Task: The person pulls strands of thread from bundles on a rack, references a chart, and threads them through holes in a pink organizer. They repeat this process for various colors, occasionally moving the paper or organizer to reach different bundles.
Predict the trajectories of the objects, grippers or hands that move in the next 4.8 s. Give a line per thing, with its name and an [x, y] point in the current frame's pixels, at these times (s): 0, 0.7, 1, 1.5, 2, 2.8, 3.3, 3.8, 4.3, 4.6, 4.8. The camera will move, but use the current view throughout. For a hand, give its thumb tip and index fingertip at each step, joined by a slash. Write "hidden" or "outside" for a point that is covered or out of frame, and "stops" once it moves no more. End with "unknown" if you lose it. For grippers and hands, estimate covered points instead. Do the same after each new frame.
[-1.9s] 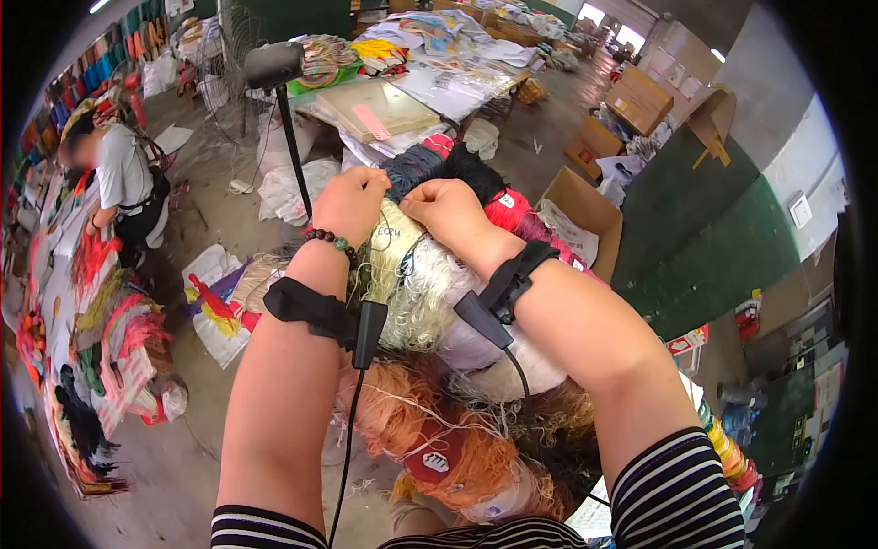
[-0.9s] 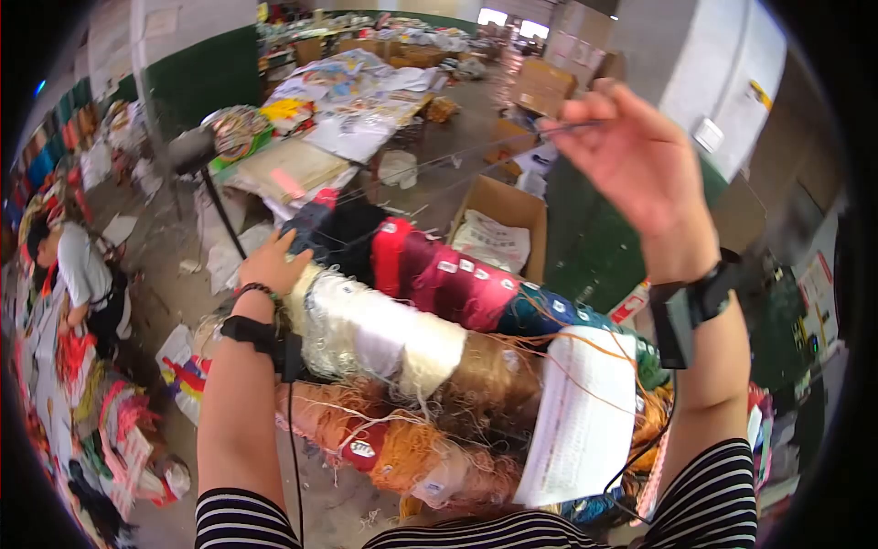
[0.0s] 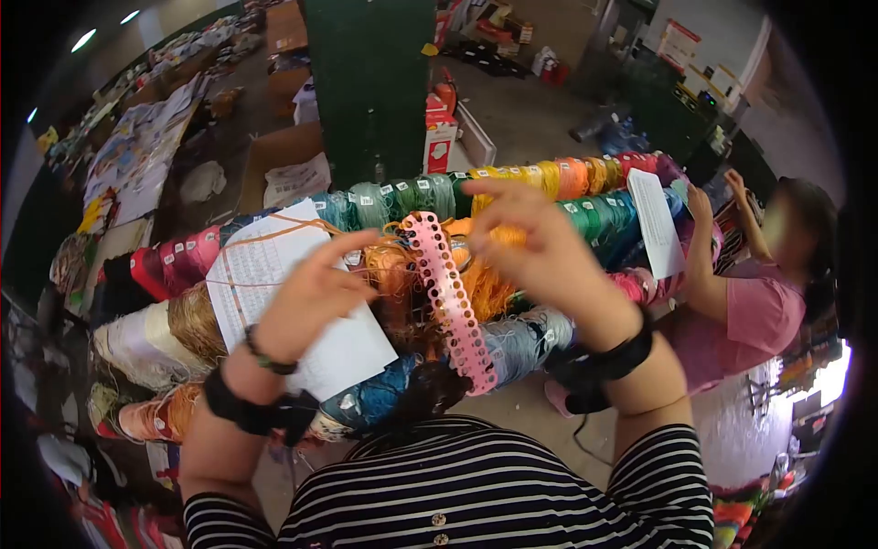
dark blue-gray thread strand: [432, 236] [472, 304] [464, 317] [483, 317] [433, 289] [428, 283] [430, 284] [438, 281] stops
left hand: [364, 296]/[375, 242] [460, 315]/[467, 326] [450, 315]/[453, 330] [459, 324]/[459, 328] [427, 297]/[421, 278] [417, 289]/[411, 274] [424, 285]/[413, 265] [434, 283]/[420, 259] stops
right hand: [479, 242]/[481, 239] [494, 269]/[490, 282] [480, 303]/[483, 313] [510, 252]/[503, 260] [455, 290]/[462, 294] [440, 282]/[440, 290] [443, 280]/[444, 291] [449, 278]/[452, 282] [449, 279]/[456, 283] stops

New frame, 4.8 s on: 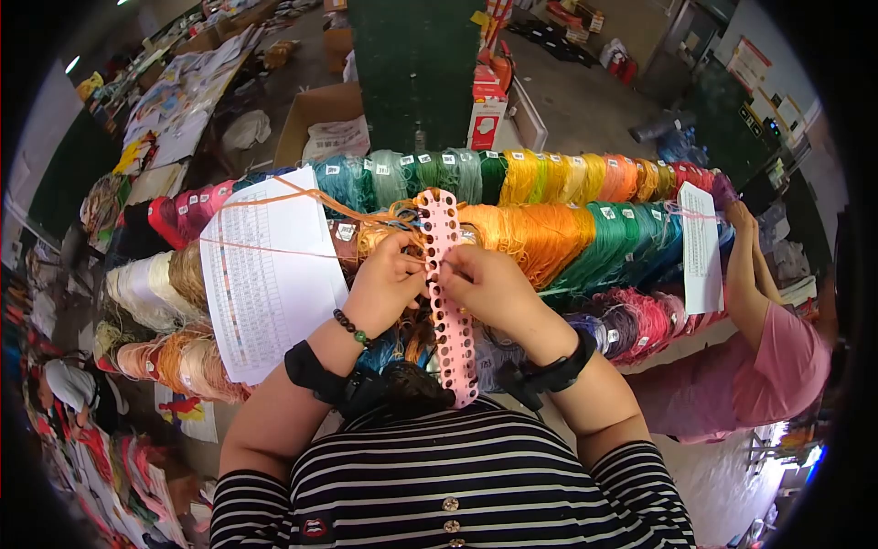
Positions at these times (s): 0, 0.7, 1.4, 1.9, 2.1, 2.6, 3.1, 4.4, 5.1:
dark blue-gray thread strand: [429, 272] [437, 275] [434, 278] [438, 278] [438, 277] [446, 271] [437, 258] [426, 268] [433, 226]
left hand: [424, 277]/[413, 241] [432, 279]/[418, 236] [429, 278]/[419, 239] [417, 263]/[413, 234] [418, 259]/[416, 227] [442, 289]/[437, 229] [399, 258]/[381, 214] [420, 275]/[431, 233] [154, 241]/[161, 242]
right hand: [445, 279]/[451, 277] [448, 285]/[459, 286] [446, 282]/[462, 269] [455, 272]/[457, 262] [457, 273]/[457, 263] [466, 259]/[461, 249] [474, 263]/[469, 255] [456, 276]/[462, 284] [461, 293]/[466, 297]

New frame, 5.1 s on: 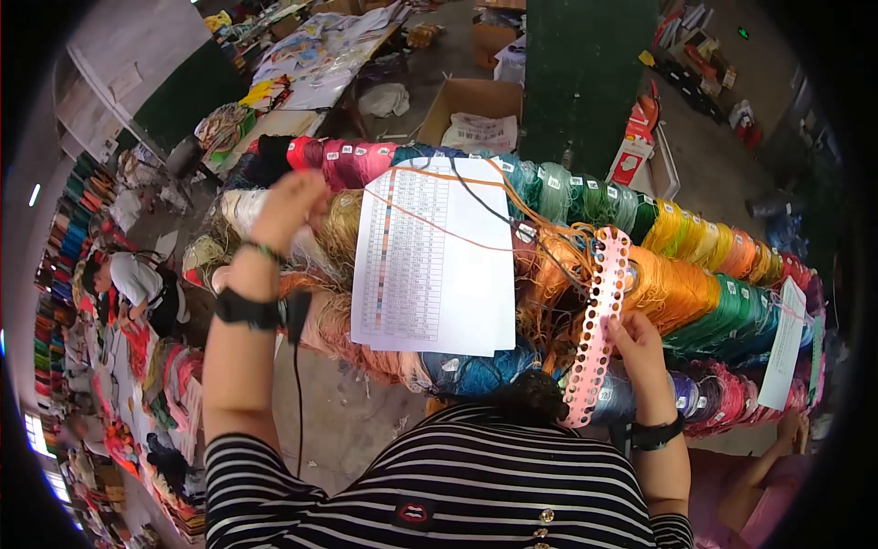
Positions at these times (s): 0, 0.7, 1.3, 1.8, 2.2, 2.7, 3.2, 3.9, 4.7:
pink thread organizer: [597, 327] [596, 328] [618, 285] [715, 220] [528, 295] [523, 285] stops
printed paper chart: [434, 257] [433, 256] [429, 257] [429, 258] [426, 258] [432, 262] [439, 253] [402, 251] [398, 253]
left hand: [319, 176]/[323, 179] [375, 275]/[386, 272] [375, 280]/[386, 273] [375, 280]/[384, 274] [376, 279]/[382, 273] [371, 276]/[377, 265] [347, 266]/[355, 252] [327, 272]/[323, 258] [326, 272]/[324, 261]
right hand: [611, 324]/[613, 329] [601, 347]/[601, 343] [634, 304]/[627, 312] [731, 236]/[705, 238] [539, 309]/[533, 316] [675, 350]/[671, 346] [793, 270]/[787, 271] [749, 242]/[749, 243] [748, 236]/[752, 239]

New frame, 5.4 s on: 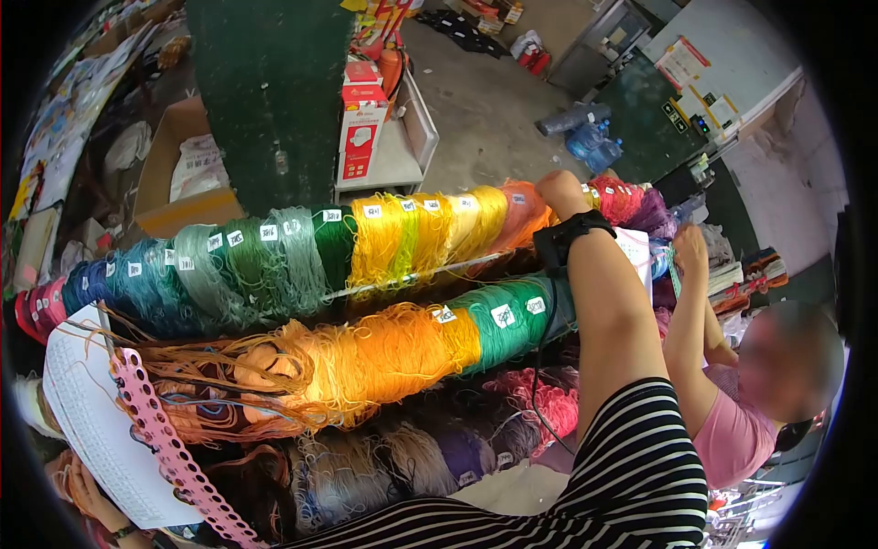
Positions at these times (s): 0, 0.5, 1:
right hand: [542, 188]/[544, 185] [552, 175]/[553, 179] [556, 164]/[562, 164]

